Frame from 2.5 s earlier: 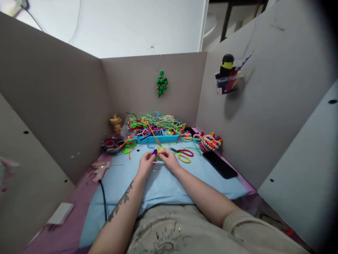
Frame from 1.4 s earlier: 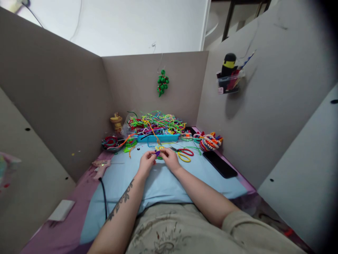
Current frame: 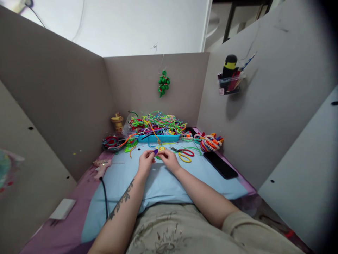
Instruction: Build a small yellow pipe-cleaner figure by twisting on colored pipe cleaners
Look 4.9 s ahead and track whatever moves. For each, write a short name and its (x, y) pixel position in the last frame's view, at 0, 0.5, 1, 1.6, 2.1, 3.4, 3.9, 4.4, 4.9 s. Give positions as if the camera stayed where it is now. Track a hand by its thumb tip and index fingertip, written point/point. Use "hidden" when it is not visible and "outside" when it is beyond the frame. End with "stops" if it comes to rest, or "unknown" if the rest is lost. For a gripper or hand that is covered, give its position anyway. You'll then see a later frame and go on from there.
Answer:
small purple pipe-cleaner piece: (156, 151) (148, 148) (150, 149) (152, 149) (152, 149) (154, 151) stops
left hand: (156, 153)/(154, 151) (148, 150)/(146, 150) (151, 150)/(149, 150) (151, 151)/(150, 150) (152, 151)/(151, 150) (153, 152)/(152, 151) stops
right hand: (160, 155)/(158, 154) (163, 152)/(160, 156) (160, 154)/(163, 157) (162, 154)/(163, 155) (160, 154)/(165, 160) (163, 153)/(164, 153) stops

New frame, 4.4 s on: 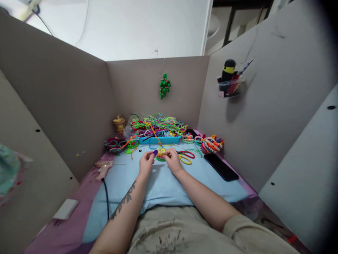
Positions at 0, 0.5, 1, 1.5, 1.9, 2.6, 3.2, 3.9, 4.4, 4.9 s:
left hand: (155, 154)/(154, 153) (156, 154)/(155, 153) (158, 157)/(160, 155) (157, 158)/(160, 156) (157, 158)/(160, 157) (157, 156)/(155, 156) (160, 157)/(159, 158) stops

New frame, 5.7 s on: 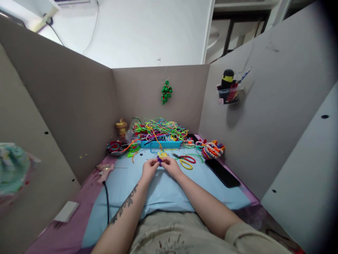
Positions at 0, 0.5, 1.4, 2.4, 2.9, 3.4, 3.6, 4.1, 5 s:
left hand: (160, 162)/(160, 162) (160, 162)/(160, 162) (161, 163)/(163, 163) (159, 166)/(162, 165) (159, 166)/(163, 164) (161, 166)/(162, 164) (160, 165)/(162, 164) (160, 164)/(160, 162) (161, 164)/(162, 169)

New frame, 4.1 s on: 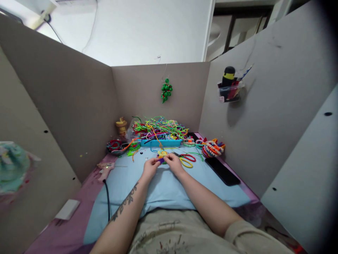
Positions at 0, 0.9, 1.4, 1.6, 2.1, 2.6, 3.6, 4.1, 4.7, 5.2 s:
left hand: (160, 162)/(161, 160) (162, 163)/(162, 168) (160, 163)/(160, 169) (161, 162)/(161, 167) (161, 163)/(161, 167) (160, 162)/(160, 168) (160, 161)/(161, 165) stops

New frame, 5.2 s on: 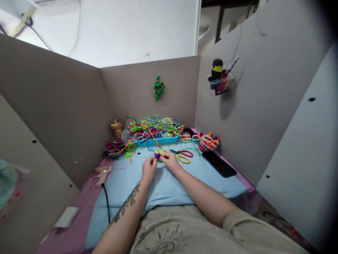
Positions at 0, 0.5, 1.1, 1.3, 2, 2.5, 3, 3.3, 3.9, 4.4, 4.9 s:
left hand: (157, 159)/(156, 164) (159, 161)/(159, 164) (153, 155)/(153, 161) (158, 159)/(158, 163) (160, 161)/(159, 156) (157, 159)/(158, 158) (157, 160)/(158, 163) (159, 161)/(159, 165) (156, 161)/(157, 166) (160, 161)/(161, 164) (160, 162)/(162, 165)
right hand: (160, 157)/(160, 158) (160, 157)/(161, 158) (166, 151)/(167, 157) (162, 154)/(163, 154) (162, 155)/(163, 158) (160, 157)/(163, 160) (161, 156)/(161, 159) (161, 158)/(161, 160) (161, 155)/(158, 154) (162, 156)/(162, 158) (161, 157)/(161, 159)

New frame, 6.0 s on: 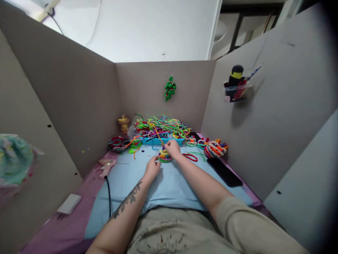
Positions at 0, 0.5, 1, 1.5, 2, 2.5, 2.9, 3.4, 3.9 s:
right hand: (166, 146)/(167, 148) (162, 150)/(162, 150) (158, 153)/(159, 153) (159, 151)/(158, 152) (160, 150)/(158, 151) (162, 152)/(157, 150) (159, 155)/(157, 150) (161, 153)/(157, 151) (163, 152)/(157, 150)

